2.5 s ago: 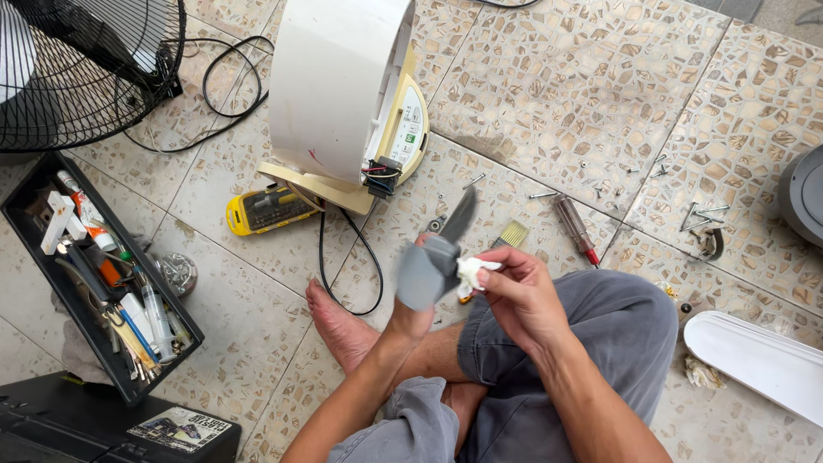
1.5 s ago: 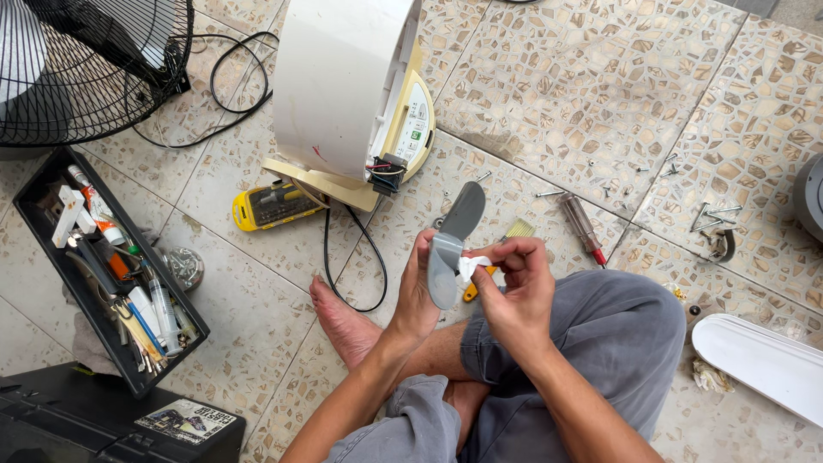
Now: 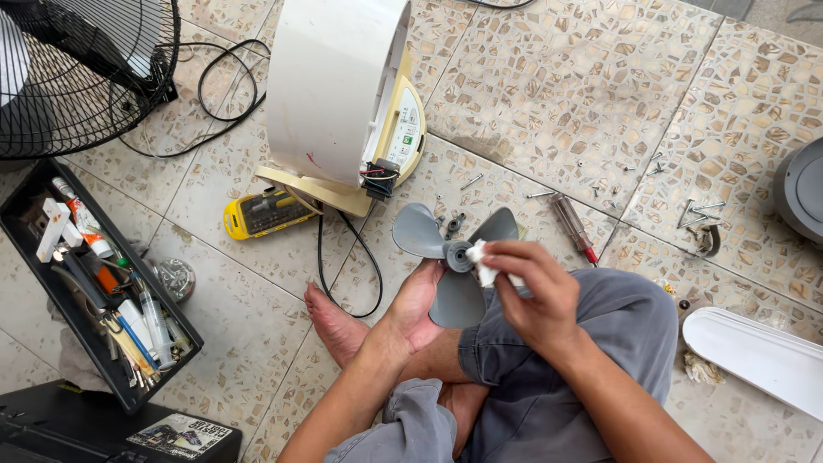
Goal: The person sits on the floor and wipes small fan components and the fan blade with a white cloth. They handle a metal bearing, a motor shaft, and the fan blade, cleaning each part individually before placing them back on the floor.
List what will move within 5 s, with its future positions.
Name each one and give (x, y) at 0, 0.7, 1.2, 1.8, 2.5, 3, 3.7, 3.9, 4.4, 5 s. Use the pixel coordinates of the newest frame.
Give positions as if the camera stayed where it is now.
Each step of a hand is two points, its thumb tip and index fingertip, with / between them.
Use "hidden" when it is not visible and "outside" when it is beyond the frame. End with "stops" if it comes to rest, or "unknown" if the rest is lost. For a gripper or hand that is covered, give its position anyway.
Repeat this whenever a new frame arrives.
gray three-blade fan propeller: (458, 257) (451, 259) (449, 259) (462, 226) (491, 220) (531, 269) (517, 268) (504, 266) (547, 285) outside
small white cloth: (485, 262) (496, 266) (466, 272) (535, 239) (530, 251) (504, 242) (548, 264) (574, 292) (592, 350) (625, 364)
left hand: (442, 248)/(473, 252) (440, 248)/(474, 255) (434, 262)/(461, 260) (435, 220)/(462, 222) (491, 258)/(479, 229) (518, 296)/(519, 272) (496, 285)/(504, 264) (484, 284)/(494, 260) (516, 298)/(549, 281) (458, 279)/(436, 301)
right hand: (494, 264)/(491, 255) (509, 275)/(510, 262) (480, 281)/(470, 274) (540, 239)/(535, 227) (513, 259)/(519, 247) (500, 270)/(508, 253) (546, 289)/(559, 261) (566, 299)/(569, 281) (589, 316)/(573, 321) outside

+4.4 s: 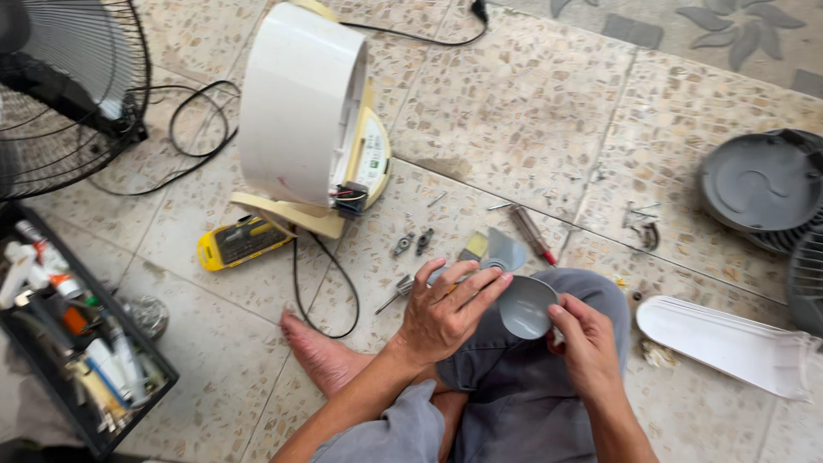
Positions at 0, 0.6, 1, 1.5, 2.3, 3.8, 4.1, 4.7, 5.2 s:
gray three-blade fan propeller: (509, 283) (760, 195) (741, 173) stops
small white cloth: (557, 337) (590, 348) (606, 353) (625, 359) hidden hidden hidden hidden hidden
black motor stator with wires: (350, 199) (350, 199) (350, 199) (350, 199) (350, 199) (346, 202) (358, 201) (354, 222) (352, 222)
left hand: (481, 295)/(506, 274) (426, 287)/(408, 311) (420, 266)/(435, 257) (414, 263)/(415, 267) (324, 273)/(361, 263) (366, 215)/(335, 209) (366, 218)/(355, 214) (330, 237)/(350, 226) (331, 238)/(344, 225)
right hand: (549, 305)/(536, 313) (781, 236)/(762, 250) (787, 234)/(778, 233) (618, 358)/(627, 349) (414, 281)/(424, 277) (447, 252)/(448, 241) (442, 251)/(444, 242) (432, 250)/(434, 238) (356, 237)/(359, 198)

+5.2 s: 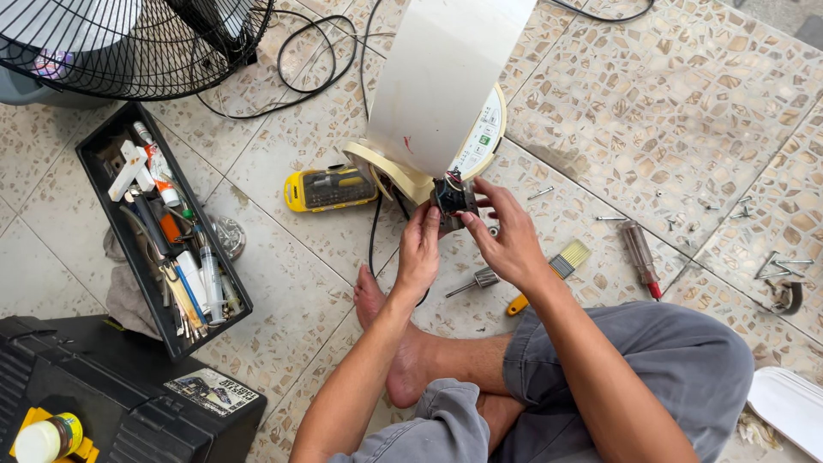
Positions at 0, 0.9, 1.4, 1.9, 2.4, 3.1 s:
left hand: (433, 210)/(446, 199) (410, 254)/(411, 279) (412, 253)/(444, 256) (482, 310)/(472, 266) (430, 258)/(419, 280) (462, 205)/(427, 184)
right hand: (466, 217)/(477, 177) (509, 225)/(511, 245) (459, 280)/(458, 254) (453, 270)/(411, 270) (647, 416)/(649, 404) (529, 287)/(522, 276)

